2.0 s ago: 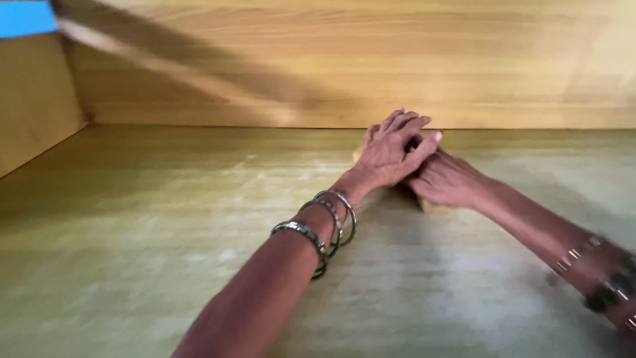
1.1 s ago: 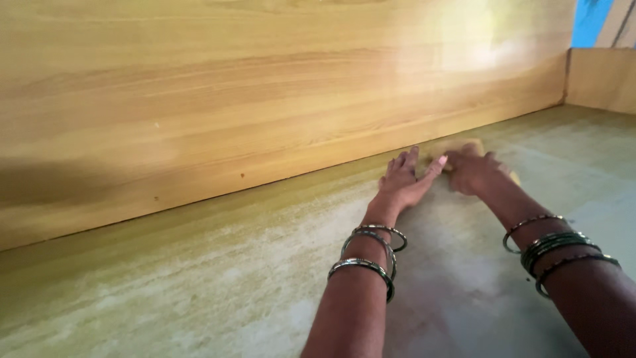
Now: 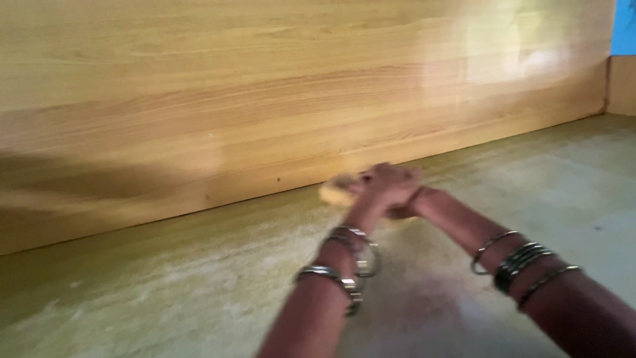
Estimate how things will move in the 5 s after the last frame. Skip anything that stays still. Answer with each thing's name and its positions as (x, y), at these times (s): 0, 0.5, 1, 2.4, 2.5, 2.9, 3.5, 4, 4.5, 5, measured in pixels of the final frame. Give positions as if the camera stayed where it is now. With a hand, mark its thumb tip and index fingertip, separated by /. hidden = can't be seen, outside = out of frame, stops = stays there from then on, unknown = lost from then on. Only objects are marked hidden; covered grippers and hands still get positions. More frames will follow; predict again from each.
yellow cleaning cloth: (356, 194) (421, 176) (507, 206) (334, 188) (336, 188) (332, 192) (103, 284) (109, 242) (94, 256) (40, 284)
left hand: (411, 173)/(397, 180) (466, 177)/(458, 172) (584, 225)/(573, 210) (378, 187)/(366, 184) (383, 186)/(373, 182) (385, 191)/(374, 187) (127, 250)/(134, 244) (148, 226)/(153, 223) (147, 233)/(145, 233) (82, 264)/(86, 246)
right hand: (370, 210)/(348, 194) (422, 202)/(409, 173) (489, 236)/(484, 200) (329, 213)/(329, 185) (335, 211)/(335, 183) (332, 218)/(327, 194) (99, 322)/(106, 305) (124, 269)/(129, 258) (113, 281)/(117, 271) (44, 325)/(49, 311)

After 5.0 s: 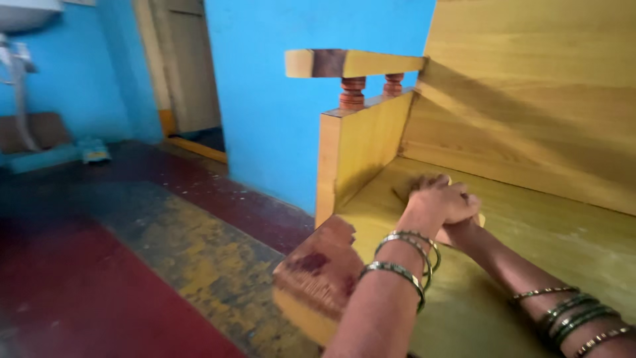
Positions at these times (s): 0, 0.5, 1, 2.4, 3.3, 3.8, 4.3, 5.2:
yellow cleaning cloth: (429, 197) (409, 190) (449, 203) (362, 122) (392, 136) (421, 130) (394, 206) (395, 174)
left hand: (475, 201)/(466, 189) (467, 209)/(455, 189) (524, 208)/(506, 204) (332, 113)/(325, 115) (382, 97)/(396, 96) (388, 121)/(374, 96) (371, 193)/(375, 176) (377, 174)/(372, 149)
right hand: (417, 223)/(415, 215) (412, 219)/(411, 212) (462, 240)/(461, 231) (380, 165)/(353, 142) (399, 183)/(382, 151) (437, 163)/(430, 161) (415, 230)/(387, 221) (407, 191)/(387, 186)

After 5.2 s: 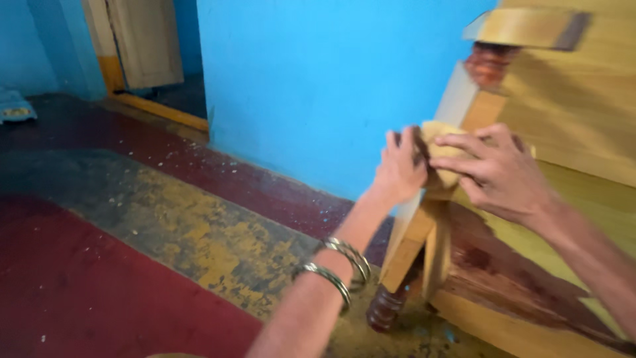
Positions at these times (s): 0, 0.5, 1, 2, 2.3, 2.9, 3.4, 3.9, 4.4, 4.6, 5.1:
yellow cleaning cloth: (447, 153) (459, 104) (515, 151) (474, 205) (495, 96) (496, 182) (481, 158) (528, 141) (473, 166) (454, 213) (515, 161)
left hand: (423, 152)/(417, 125) (459, 90)/(448, 76) (544, 91)/(546, 66) (452, 193)/(453, 163) (477, 117)/(466, 97) (451, 166)/(448, 151) (464, 164)/(448, 153) (520, 130)/(492, 101) (464, 180)/(456, 159) (463, 232)/(448, 199) (530, 177)/(504, 119)
right hand: (465, 171)/(440, 165) (466, 140)/(448, 114) (454, 132)/(443, 110) (490, 229)/(471, 214) (502, 150)/(493, 126) (468, 182)/(471, 174) (451, 187)/(457, 177) (491, 147)/(497, 137) (446, 185)/(451, 175) (424, 227)/(428, 216) (467, 158)/(471, 144)

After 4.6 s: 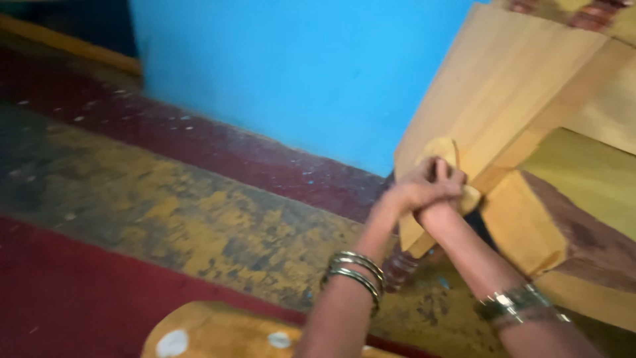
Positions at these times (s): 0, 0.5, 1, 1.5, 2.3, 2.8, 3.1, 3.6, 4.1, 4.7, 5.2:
yellow cleaning cloth: (447, 171) (523, 118) (438, 187) (472, 149) (421, 194) (425, 201) (389, 231) (482, 198) (492, 207) (479, 207) (486, 220)
left hand: (466, 190)/(438, 156) (551, 135)/(524, 74) (463, 220)/(437, 175) (485, 171)/(460, 123) (449, 236)/(416, 185) (450, 246)/(416, 198) (417, 254)/(386, 221) (493, 218)/(448, 166) (508, 230)/(498, 174) (494, 171)/(483, 146) (499, 203)/(491, 170)
right hand: (415, 186)/(418, 175) (466, 115)/(471, 100) (404, 200)/(406, 188) (413, 142)/(416, 125) (413, 209)/(422, 190) (406, 226)/(402, 206) (377, 265)/(381, 235) (420, 268)/(440, 247) (445, 280)/(456, 271) (494, 157)/(490, 155) (482, 179)/(467, 152)

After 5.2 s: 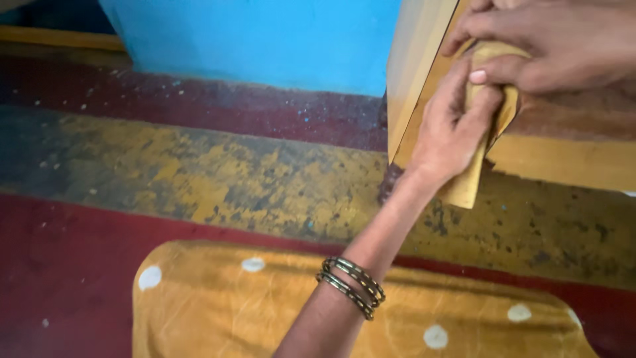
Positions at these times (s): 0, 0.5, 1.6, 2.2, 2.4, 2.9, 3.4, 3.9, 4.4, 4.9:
yellow cleaning cloth: (483, 115) (459, 98) (452, 135) (459, 108) (453, 113) (492, 95) (529, 124) (540, 121) (615, 165) (553, 164)
left hand: (489, 90)/(482, 55) (466, 79)/(448, 44) (465, 108)/(465, 96) (471, 86)/(464, 74) (464, 88)/(461, 76) (517, 138)/(506, 88) (522, 186)/(558, 145) (440, 168)/(461, 130) (569, 245)/outside (513, 222)/(576, 141)
right hand: (473, 69)/(457, 42) (449, 78)/(434, 54) (461, 93)/(452, 95) (466, 84)/(456, 72) (461, 89)/(450, 78) (535, 117)/(503, 89) (583, 179)/(564, 150) (451, 166)/(505, 120) (563, 197)/(585, 170) (519, 206)/(530, 168)

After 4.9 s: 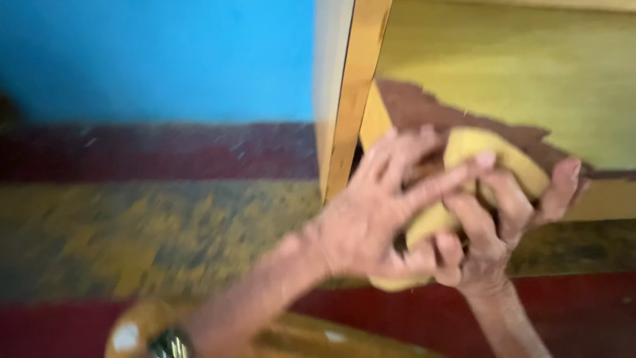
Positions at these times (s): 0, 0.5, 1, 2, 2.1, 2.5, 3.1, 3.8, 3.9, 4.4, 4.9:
yellow cleaning cloth: (467, 194) (493, 173) (479, 142) (591, 169) (559, 165) (430, 204) (366, 128) (375, 213) (389, 197) (391, 168) (390, 188)
left hand: (444, 254)/(481, 176) (458, 227)/(507, 155) (449, 182)/(479, 107) (561, 241)/(616, 208) (529, 242)/(575, 204) (424, 258)/(448, 217) (380, 152)/(355, 111) (363, 221)/(348, 190) (365, 201)/(344, 169) (370, 183)/(347, 138) (358, 226)/(349, 186)
right hand: (446, 238)/(450, 197) (447, 210)/(473, 179) (426, 176)/(464, 120) (486, 212)/(494, 189) (456, 214)/(466, 187) (373, 251)/(392, 204) (354, 168)/(356, 131) (368, 234)/(359, 210) (391, 221)/(386, 193) (353, 196)/(374, 166) (378, 226)/(379, 190)

